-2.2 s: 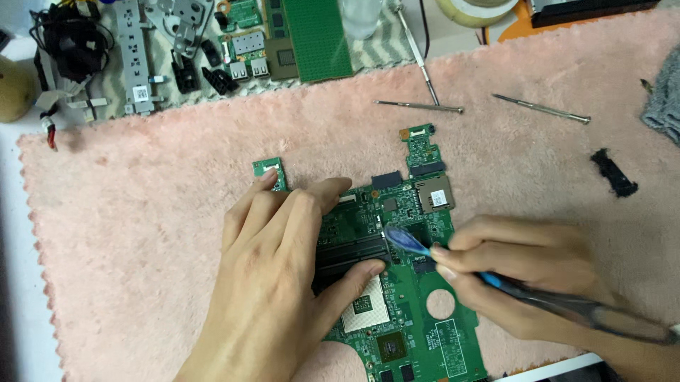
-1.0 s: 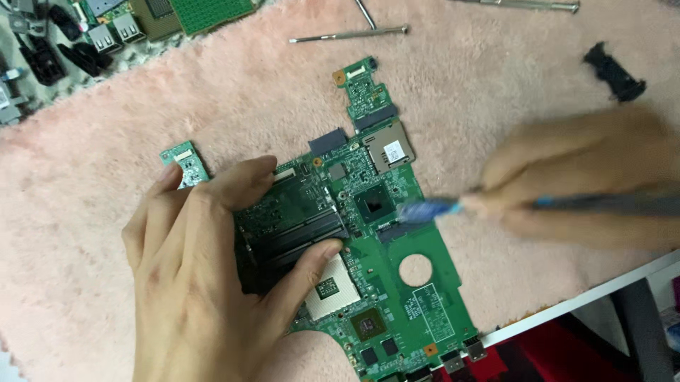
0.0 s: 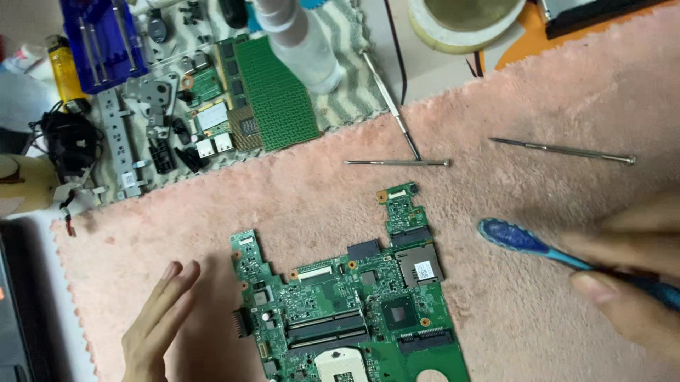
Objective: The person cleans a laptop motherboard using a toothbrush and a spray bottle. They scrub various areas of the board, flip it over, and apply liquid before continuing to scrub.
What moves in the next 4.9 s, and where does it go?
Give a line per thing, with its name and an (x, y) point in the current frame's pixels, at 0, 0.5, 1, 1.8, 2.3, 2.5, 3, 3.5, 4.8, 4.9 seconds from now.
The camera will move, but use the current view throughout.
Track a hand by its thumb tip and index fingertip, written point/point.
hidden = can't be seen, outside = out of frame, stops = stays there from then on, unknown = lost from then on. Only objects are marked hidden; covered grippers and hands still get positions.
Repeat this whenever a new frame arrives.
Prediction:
blue and gray toothbrush: (622, 279) (482, 325) (432, 336) (439, 319) (421, 302) (423, 302) (420, 306) (429, 319) (378, 332) (396, 312)
left hand: outside/(194, 296) outside/(261, 346) (270, 367)/(271, 361) (270, 360)/(259, 373) (279, 358)/(261, 374) (264, 351)/(258, 364) outside/(308, 272) outside/(293, 286) outside/(231, 312) outside/(230, 311)
right hand: (591, 287)/(572, 240) (417, 320)/(398, 303) (375, 325)/(356, 314) (380, 301)/(365, 300) (364, 302)/(348, 288) (366, 305)/(347, 295) (365, 314)/(351, 308) (364, 321)/(348, 317) (322, 315)/(310, 312) (334, 311)/(313, 305)

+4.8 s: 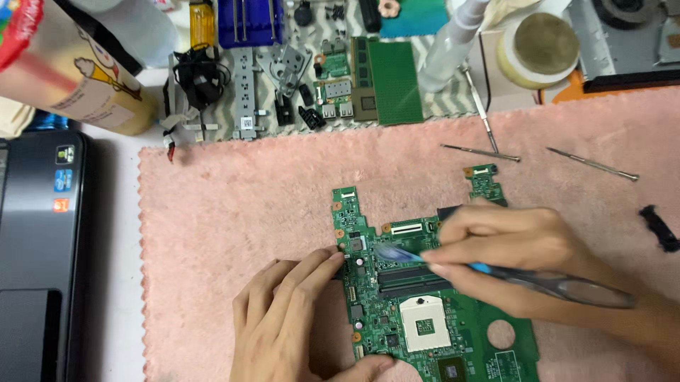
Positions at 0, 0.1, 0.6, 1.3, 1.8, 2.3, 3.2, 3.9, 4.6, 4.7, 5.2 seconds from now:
blue and gray toothbrush: (497, 272) (516, 255) (515, 266) (538, 245) (495, 261) (495, 268) (512, 289) (539, 281) (495, 251) (503, 259) (475, 236)
left hand: (395, 363)/(336, 261) (395, 360)/(335, 260) (398, 351)/(330, 263) (395, 346)/(334, 261) (397, 364)/(332, 259) (395, 366)/(332, 260) (393, 372)/(337, 263) (393, 370)/(338, 264) (386, 373)/(340, 268) (389, 371)/(339, 266) (389, 367)/(343, 268)
right hand: (436, 264)/(427, 259) (444, 262)/(430, 254) (457, 271)/(434, 265) (477, 259)/(459, 258) (436, 275)/(415, 276) (438, 279)/(419, 282) (448, 299)/(440, 308) (481, 294)/(465, 298) (440, 260)/(429, 253) (444, 269)/(431, 262) (421, 245)/(414, 242)

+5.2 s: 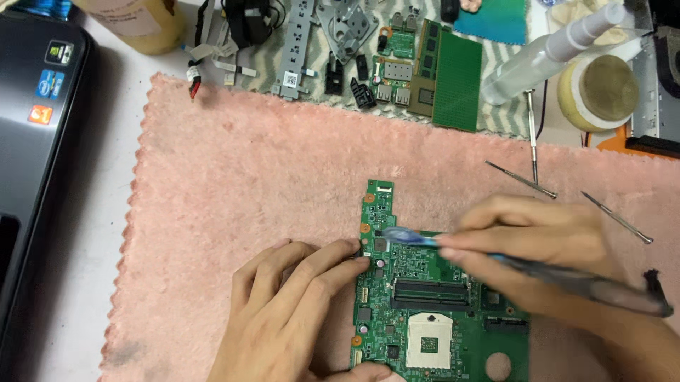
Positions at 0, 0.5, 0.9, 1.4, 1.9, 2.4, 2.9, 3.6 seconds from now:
blue and gray toothbrush: (516, 263) (500, 221) (485, 230) (490, 232) (510, 236) (483, 247) (493, 231) (511, 253)
left hand: (396, 379)/(363, 264) (355, 327)/(374, 280) (358, 334)/(374, 278) (391, 371)/(373, 280) (394, 371)/(375, 279) (394, 367)/(375, 279) (392, 365)/(374, 277) (394, 361)/(372, 278)
right hand: (453, 259)/(446, 254) (420, 227)/(421, 208) (419, 212)/(419, 207) (422, 222)/(421, 220) (431, 238)/(428, 229) (420, 242)/(413, 237) (427, 234)/(420, 228) (452, 251)/(434, 249)

